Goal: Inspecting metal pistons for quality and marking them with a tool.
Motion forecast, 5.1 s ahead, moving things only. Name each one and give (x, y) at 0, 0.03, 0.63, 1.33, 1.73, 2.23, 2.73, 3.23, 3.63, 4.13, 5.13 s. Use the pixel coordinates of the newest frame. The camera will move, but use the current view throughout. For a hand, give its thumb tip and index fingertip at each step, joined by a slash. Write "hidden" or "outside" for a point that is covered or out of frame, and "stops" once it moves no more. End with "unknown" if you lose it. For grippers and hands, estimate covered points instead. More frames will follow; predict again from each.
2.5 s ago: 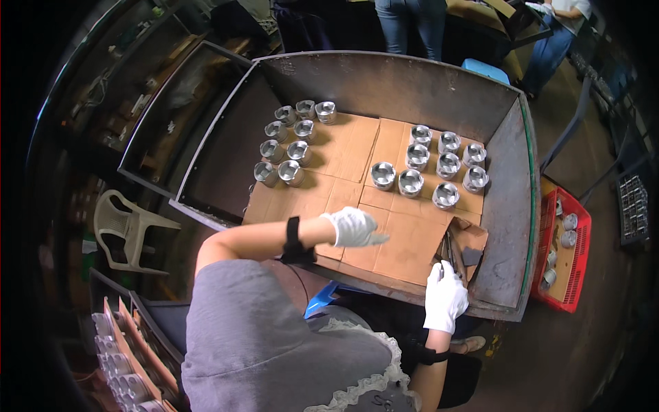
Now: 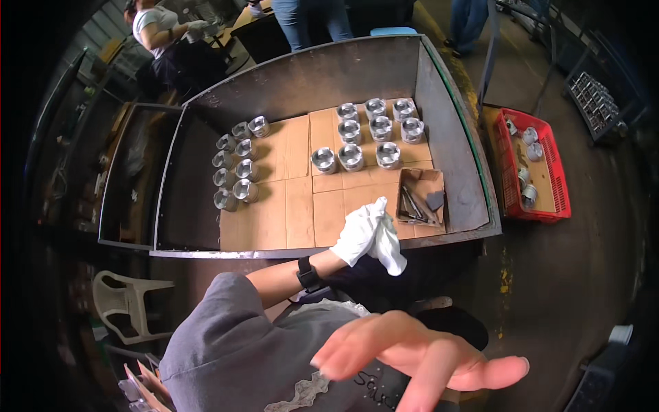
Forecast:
white work glove: (387, 245) (388, 244) (386, 249) (386, 247) (383, 247) (386, 247) (383, 248) (384, 248) (382, 250) (382, 248) (365, 237)
left hand: (383, 203)/(387, 221) (383, 203)/(388, 221) (384, 205)/(387, 222) (384, 204)/(386, 220) (383, 206)/(386, 221) (384, 206)/(388, 221) (384, 206)/(386, 220) (385, 207)/(386, 220) (384, 209)/(384, 220) (382, 209)/(383, 219) (387, 187)/(387, 202)
right hand: (527, 353)/(391, 407) (515, 355)/outside (522, 378)/outside (529, 382)/outside (545, 340)/(441, 401) (550, 366)/(481, 381) outside unknown

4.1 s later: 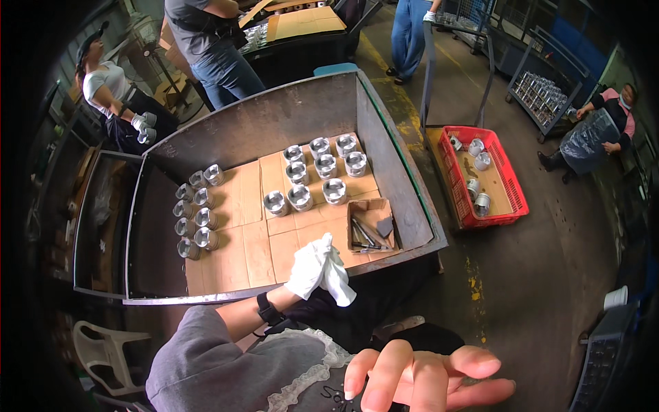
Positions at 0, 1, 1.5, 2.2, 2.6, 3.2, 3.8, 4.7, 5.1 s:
white work glove: (335, 278) (319, 271) (329, 272) (338, 287) (332, 274) (330, 269) (330, 271) (332, 275) (332, 276)
left hand: (329, 242)/(332, 251) (332, 221)/(334, 235) (385, 228)/(384, 241) (457, 289)/(454, 297) (331, 237)/(334, 243) (326, 229)/(331, 232) (323, 231)/(327, 232) (320, 236)/(326, 240) (323, 238)/(330, 241)
right hand: outside/(550, 368) (353, 239)/(358, 236) (394, 275)/(416, 261) (434, 342)/(457, 349) (442, 353)/(463, 359) (441, 351)/(461, 357) (437, 349)/(457, 353) unknown

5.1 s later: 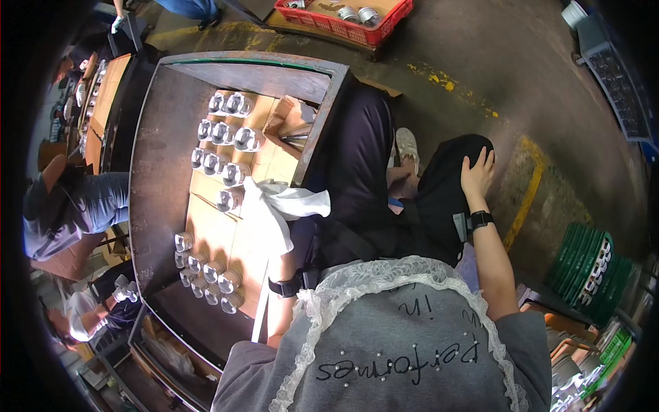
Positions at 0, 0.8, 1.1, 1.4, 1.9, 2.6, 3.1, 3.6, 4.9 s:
white work glove: (297, 202) (296, 201) (295, 200) (296, 202) (296, 201) (308, 196) (309, 197) (309, 198) (224, 126)
left hand: (251, 188)/(263, 181) (251, 189)/(257, 182) (252, 191)/(258, 182) (249, 191)/(262, 182) (245, 188)/(257, 181) (272, 184)/(268, 173) (271, 179)/(285, 182) (270, 179)/(285, 180) (258, 176)/(256, 161)

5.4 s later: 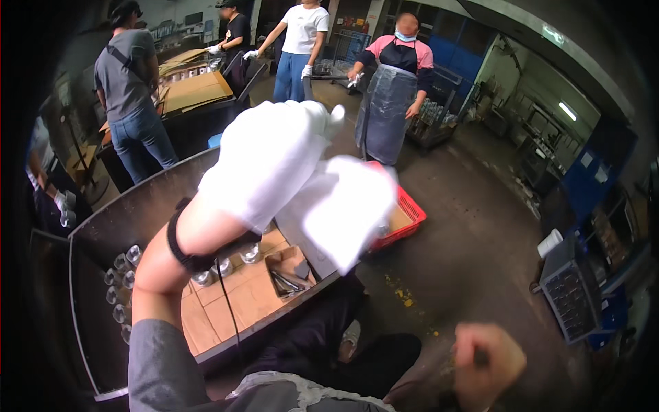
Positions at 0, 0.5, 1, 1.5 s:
white work glove: (345, 206) (311, 319) (300, 308) (303, 313)
left hand: (336, 231)/(335, 213) (305, 277)/(312, 265) (284, 276)/(284, 269) (288, 274)/(313, 254)
right hand: (512, 316)/(507, 322) (438, 309)/(426, 311) (384, 286)/(378, 289) (366, 299)/(369, 284)

